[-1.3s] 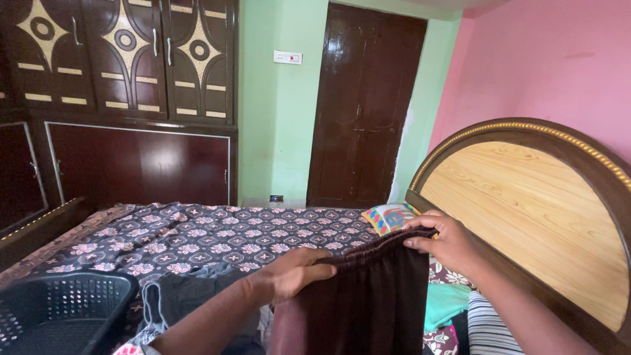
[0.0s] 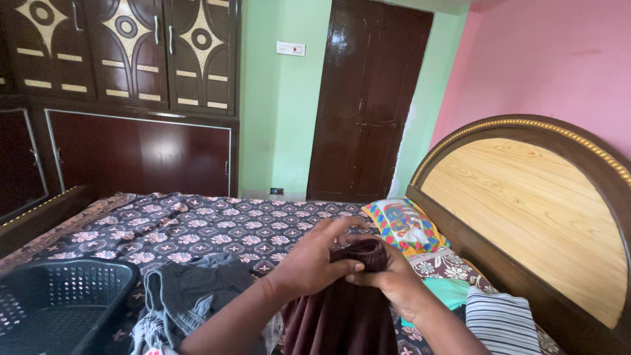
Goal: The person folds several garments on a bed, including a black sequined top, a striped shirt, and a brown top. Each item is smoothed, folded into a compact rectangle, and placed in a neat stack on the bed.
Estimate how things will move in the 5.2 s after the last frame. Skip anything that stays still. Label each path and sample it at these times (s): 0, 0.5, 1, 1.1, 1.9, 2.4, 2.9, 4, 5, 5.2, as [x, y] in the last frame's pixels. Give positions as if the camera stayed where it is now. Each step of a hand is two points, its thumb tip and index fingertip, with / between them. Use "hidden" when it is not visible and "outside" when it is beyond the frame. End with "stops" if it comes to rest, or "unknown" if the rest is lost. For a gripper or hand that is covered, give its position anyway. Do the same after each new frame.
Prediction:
brown pants: [343, 311] [357, 303] [324, 317] [323, 316] [353, 326] [396, 313] [402, 311] [415, 307] [360, 324] [350, 343]
left hand: [358, 267]/[364, 229] [331, 291]/[344, 249] [328, 274]/[338, 248] [329, 274]/[337, 247] [368, 274]/[352, 229] [368, 316]/[352, 307] outside/[352, 305] [339, 347]/[330, 332] [286, 262]/[274, 269] [280, 284]/[271, 291]
right hand: [349, 278]/[349, 245] [385, 266]/[384, 241] [360, 295]/[362, 263] [359, 296]/[363, 268] [359, 282]/[355, 251] [401, 251]/[393, 228] [436, 246]/[427, 231] [487, 195]/[488, 184] [504, 267]/[498, 260] [484, 287]/[476, 286]

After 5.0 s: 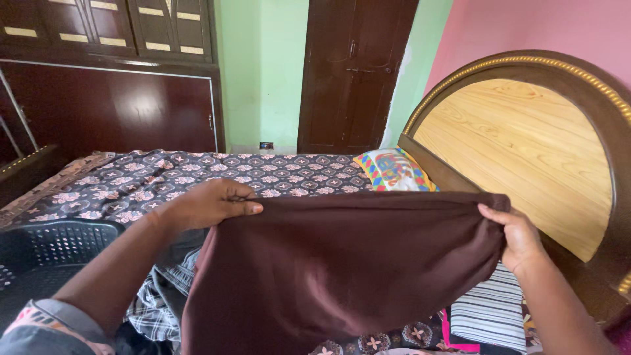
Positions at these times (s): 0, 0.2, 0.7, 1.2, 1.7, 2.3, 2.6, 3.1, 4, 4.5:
brown pants: [340, 266] [332, 285] [331, 295] [338, 301] [332, 316] [351, 253] [358, 226] [363, 196] [363, 221] [367, 217]
left hand: [261, 209]/[251, 217] [258, 232]/[251, 240] [250, 245]/[238, 250] [288, 263]/[275, 260] [346, 235]/[341, 238] [352, 223]/[328, 232] [343, 215]/[329, 210] [305, 200]/[300, 190] [313, 251]/[317, 243] [304, 334]/[295, 322]
right hand: [484, 208]/[479, 202] [464, 228]/[456, 229] [474, 256]/[450, 253] [428, 246]/[426, 244] [343, 269]/[330, 236] [369, 186]/[380, 167] [386, 142]/[402, 124] [443, 104]/[453, 82] [413, 103]/[418, 82] [429, 93]/[435, 72]

